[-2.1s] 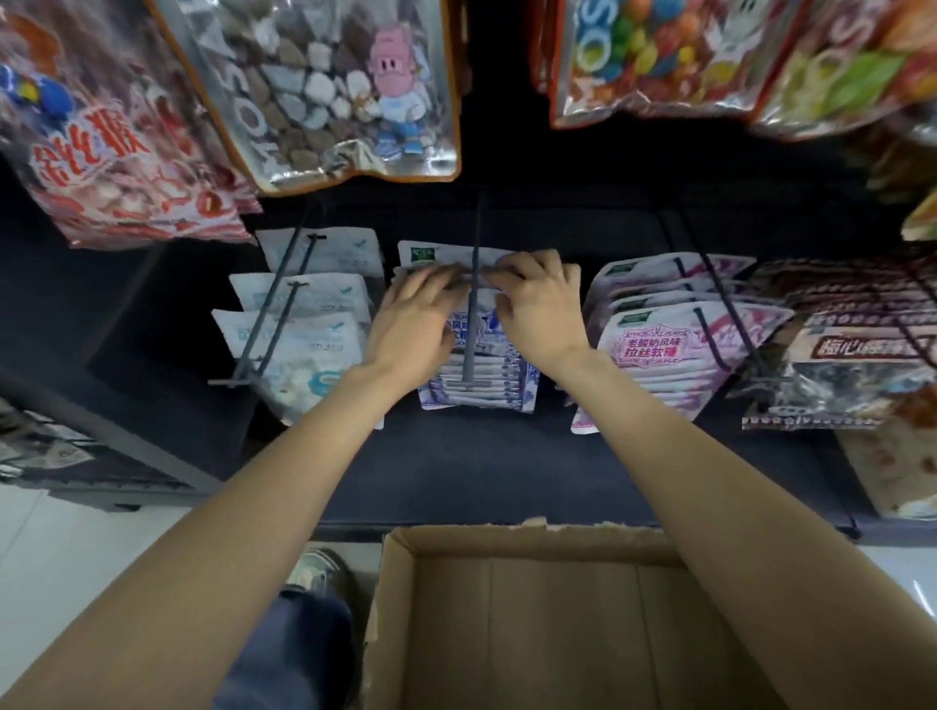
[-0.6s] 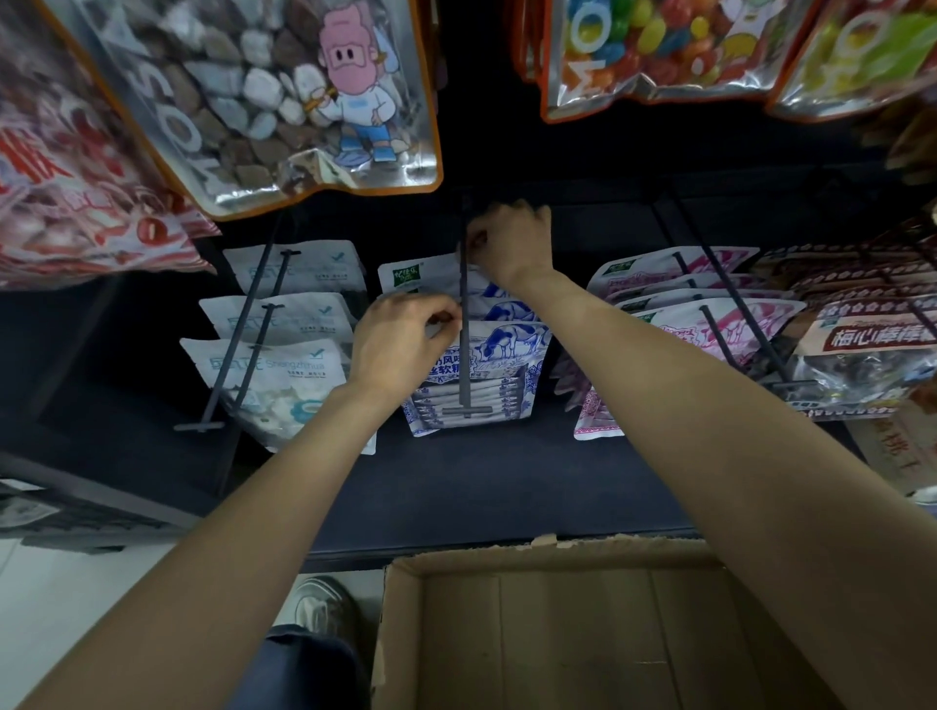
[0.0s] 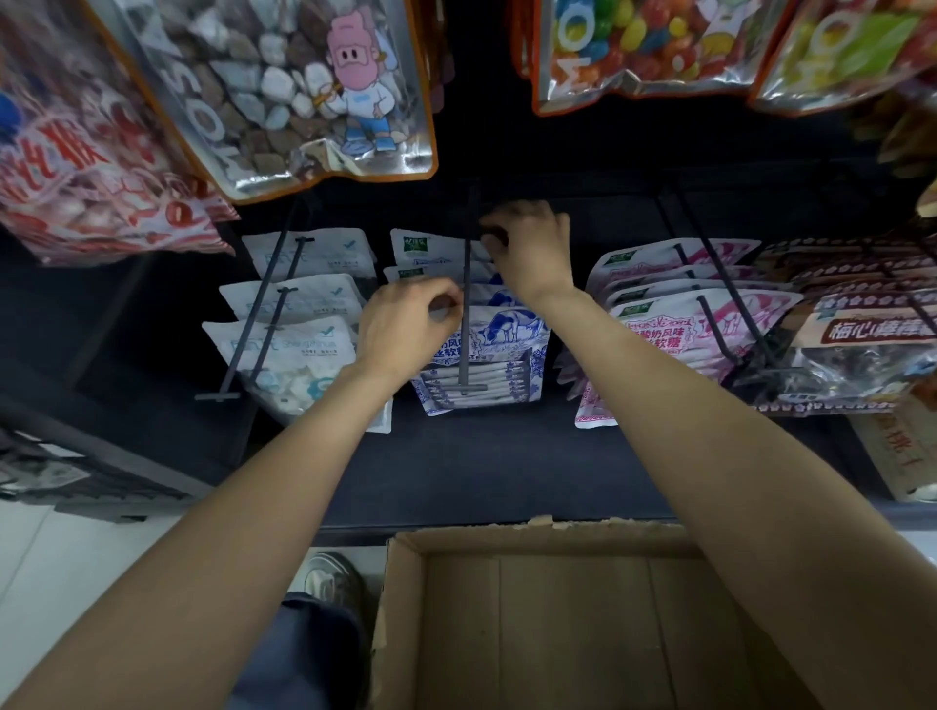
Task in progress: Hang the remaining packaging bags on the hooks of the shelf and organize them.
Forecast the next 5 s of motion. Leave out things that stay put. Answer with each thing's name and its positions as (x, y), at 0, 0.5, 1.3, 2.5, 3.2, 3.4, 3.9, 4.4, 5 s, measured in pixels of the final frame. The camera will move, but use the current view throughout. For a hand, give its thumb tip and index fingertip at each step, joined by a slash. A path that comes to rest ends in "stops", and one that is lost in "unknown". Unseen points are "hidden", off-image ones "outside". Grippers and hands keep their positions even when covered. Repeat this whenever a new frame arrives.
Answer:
blue and white candy bags: (474, 329) (464, 333) (482, 312) stops
pink and white candy bags: (676, 325) (676, 325) (676, 325) (682, 340) (669, 337) (661, 336) (655, 339) (679, 340) (680, 333)
left hand: (453, 299)/(458, 294) (442, 266)/(432, 228) (493, 244)/(507, 216) (702, 277)/(688, 275) (676, 222)/(673, 218) (673, 244)/(670, 239) (668, 236)/(667, 230) (718, 201)/(721, 190) (902, 356)/(916, 292)
right hand: (490, 228)/(485, 210) (478, 270)/(493, 231) (582, 235)/(572, 209) (732, 314)/(724, 316) (727, 290)/(725, 291) (753, 289)/(744, 278) (740, 293)/(722, 283) (908, 314)/(872, 289) outside

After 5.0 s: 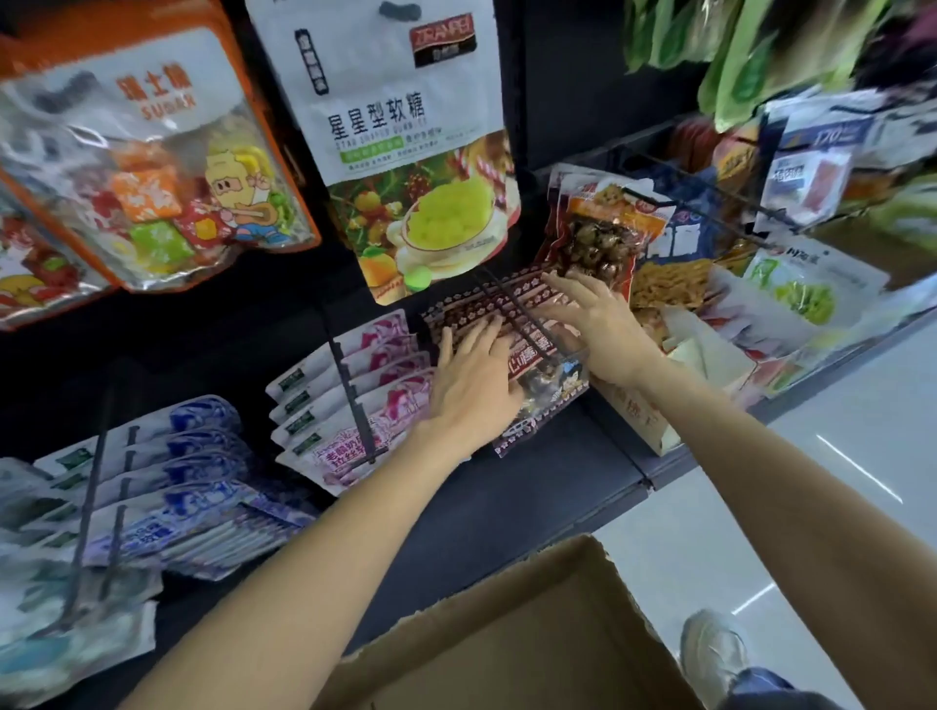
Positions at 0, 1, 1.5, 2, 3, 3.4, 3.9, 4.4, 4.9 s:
open cardboard box: (512, 651) (512, 651) (512, 651) (512, 651) (512, 651) (512, 651) (512, 651) (515, 676) (612, 622)
left hand: (518, 375)/(509, 320) (487, 304)/(488, 284) (491, 310)/(500, 294) (484, 307)/(500, 291) (488, 288)/(483, 287) (479, 292)/(476, 281) (400, 665)/(408, 637) outside outside
right hand: (558, 327)/(533, 311) (542, 350)/(518, 293) (556, 270)/(528, 261) (497, 267)/(495, 266) (513, 266)/(508, 267) (551, 266)/(534, 263) (513, 626)/(500, 585) outside outside

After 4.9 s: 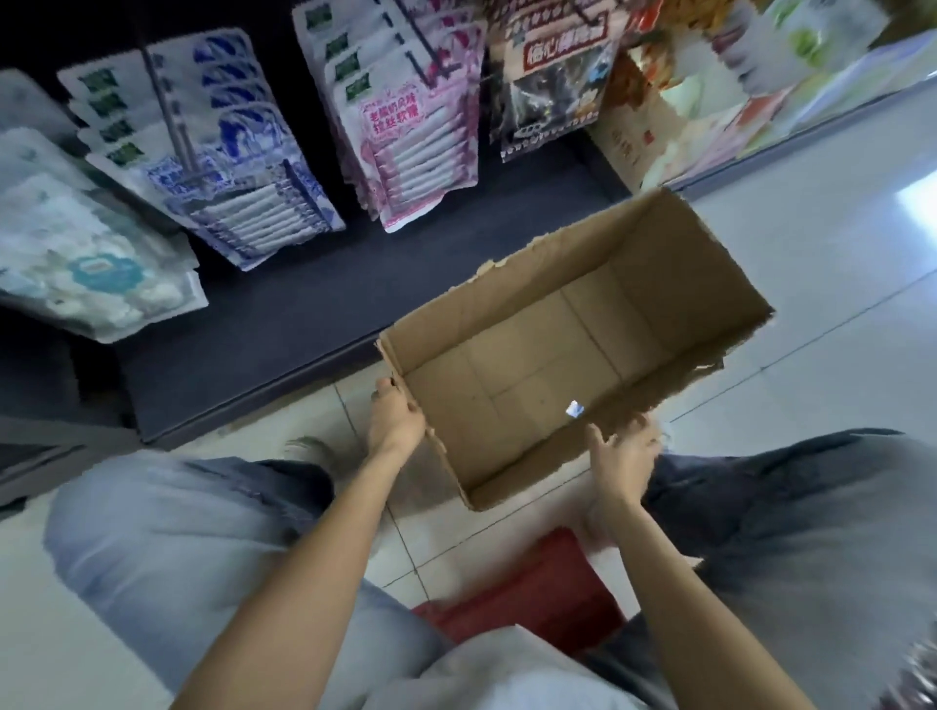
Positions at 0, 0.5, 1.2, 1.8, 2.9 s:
open cardboard box: (564, 351) (715, 314) outside outside outside
left hand: (404, 405)/(398, 390) (647, 321)/(586, 231) (882, 150)/(853, 152) outside outside
right hand: (589, 428)/(636, 419) (731, 427)/(767, 398) outside outside outside

